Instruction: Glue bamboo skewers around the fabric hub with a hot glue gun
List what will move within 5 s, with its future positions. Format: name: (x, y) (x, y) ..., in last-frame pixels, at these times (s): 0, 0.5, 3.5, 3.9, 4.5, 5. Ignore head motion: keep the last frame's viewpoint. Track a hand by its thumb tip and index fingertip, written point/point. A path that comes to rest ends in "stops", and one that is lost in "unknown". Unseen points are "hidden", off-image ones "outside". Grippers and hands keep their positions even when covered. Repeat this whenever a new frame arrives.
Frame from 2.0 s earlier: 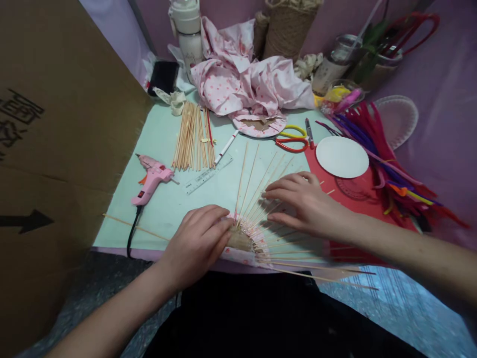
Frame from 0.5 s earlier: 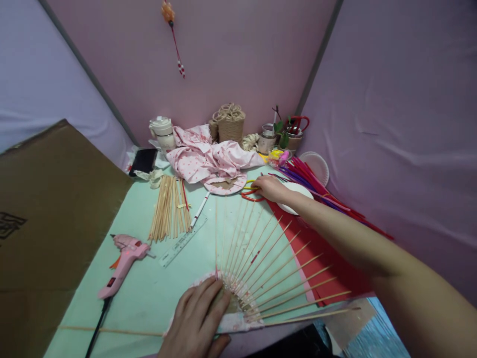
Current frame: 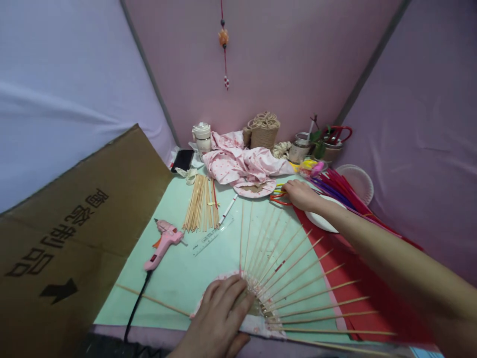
scissors with red and yellow handles: (278, 195) (306, 200) (280, 186) stops
pink pen: hidden hidden (346, 129) (342, 194) (285, 259) (272, 282)
right hand: (283, 197)/(281, 189) (318, 205)/(320, 198) (352, 120)/(356, 117) (376, 196)/(371, 195) (313, 260)/(312, 269) (293, 297)/(290, 299)

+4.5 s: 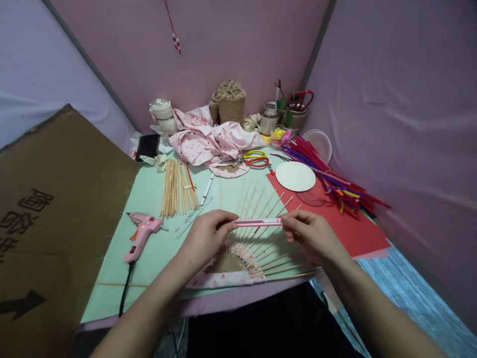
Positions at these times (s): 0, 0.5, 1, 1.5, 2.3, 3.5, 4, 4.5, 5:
pink pen: (258, 222) (249, 243) (243, 252) (243, 254) (240, 254) stops
left hand: (234, 223)/(239, 221) (227, 233)/(233, 235) (223, 243)/(229, 245) (218, 248)/(228, 248) (221, 246)/(222, 254) (223, 245)/(223, 253) (220, 246)/(224, 253) (232, 216)/(238, 220) (234, 220)/(236, 224)
right hand: (280, 216)/(281, 224) (267, 250)/(266, 253) (260, 259)/(260, 264) (259, 260)/(261, 265) (257, 262)/(257, 261) (259, 265)/(257, 263) (258, 259)/(257, 262) (259, 263)/(255, 260) (258, 264)/(255, 259)

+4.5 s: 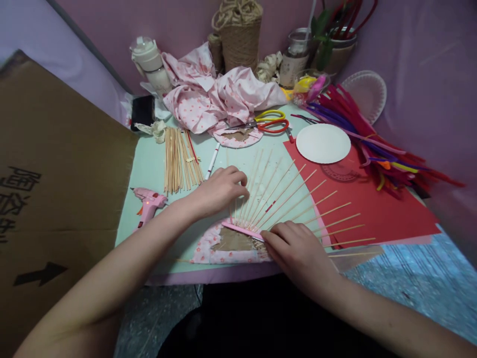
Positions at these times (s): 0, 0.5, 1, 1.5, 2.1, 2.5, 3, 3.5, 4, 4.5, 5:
left hand: (239, 192)/(246, 196) (241, 197)/(243, 201) (243, 199)/(245, 199) (244, 203)/(248, 201) (244, 206)/(252, 201) (238, 200)/(249, 195) (231, 192)/(243, 189) (231, 193)/(243, 189) (232, 215)/(237, 214) (236, 230)/(240, 236) (239, 231)/(242, 234)
right hand: (268, 242)/(264, 238) (267, 242)/(263, 237) (265, 243)/(264, 239) (266, 247)/(265, 244) (267, 242)/(266, 244) (269, 242)/(266, 244) (270, 242)/(267, 245) (268, 244)/(265, 243) (270, 243)/(265, 242) (268, 245)/(267, 245) (272, 236)/(269, 221)

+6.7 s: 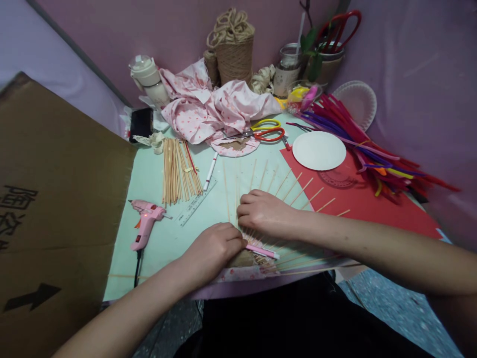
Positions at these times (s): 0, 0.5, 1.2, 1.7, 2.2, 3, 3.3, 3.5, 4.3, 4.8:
left hand: (244, 244)/(247, 247) (245, 245)/(248, 246) (244, 246)/(245, 248) (244, 246)/(246, 247) (244, 247)/(247, 245) (235, 241)/(245, 232) (231, 225)/(239, 218) (231, 225)/(238, 219) (234, 249)/(246, 240) (246, 255)/(258, 251)
right hand: (242, 225)/(248, 224) (240, 221)/(244, 219) (241, 152)/(239, 143) (255, 147)/(255, 151) (248, 188)/(251, 192) (260, 214)/(255, 215) (249, 219)/(239, 215) (246, 219)/(239, 215) (260, 205)/(253, 204) (250, 210)/(258, 212)

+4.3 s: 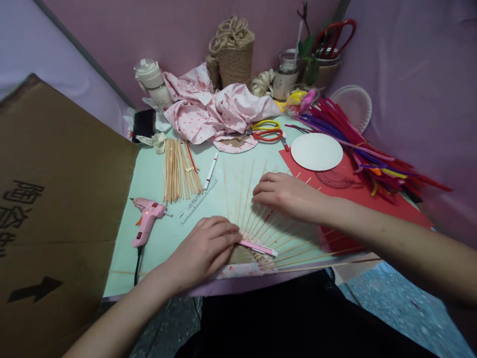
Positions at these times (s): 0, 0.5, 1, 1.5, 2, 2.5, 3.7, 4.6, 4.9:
pink pen: (252, 246) (255, 248) (255, 247) (250, 243) (248, 244) (251, 244) (243, 242) (241, 246) (240, 247)
left hand: (232, 245)/(245, 236) (244, 251)/(256, 247) (245, 250)/(256, 247) (237, 246)/(243, 240) (240, 243)/(240, 244) (238, 250)/(243, 245) (240, 279)/(251, 267) stops
right hand: (258, 203)/(252, 202) (249, 209)/(256, 210) (250, 211)/(249, 210) (260, 257)/(253, 243) (263, 253)/(255, 252) (259, 252)/(259, 249) (257, 254)/(262, 261) (255, 262)/(256, 267) (255, 263)/(256, 268)

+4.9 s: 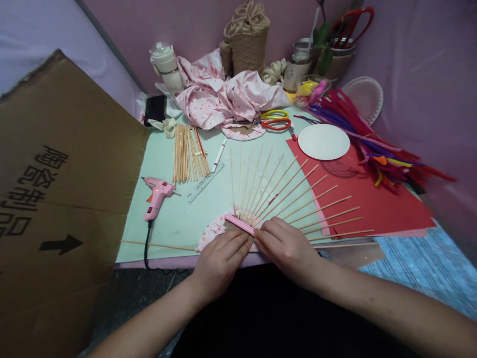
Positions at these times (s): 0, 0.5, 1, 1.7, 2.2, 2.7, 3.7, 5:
pink pen: (244, 226) (237, 224) (247, 212) (229, 219) (229, 221) (233, 227) (273, 234) (289, 243)
left hand: (244, 251)/(255, 241) (243, 253)/(252, 244) (243, 252)/(251, 243) (236, 254)/(242, 245) (234, 251)/(237, 245) (235, 250)/(238, 246) (236, 250)/(239, 246) (237, 251)/(247, 240)
right hand: (258, 237)/(259, 244) (258, 235)/(253, 235) (268, 225)/(264, 225) (238, 233)/(235, 223) (242, 236)/(237, 229) (248, 243)/(241, 236) (294, 264)/(282, 251) (309, 259)/(295, 248)

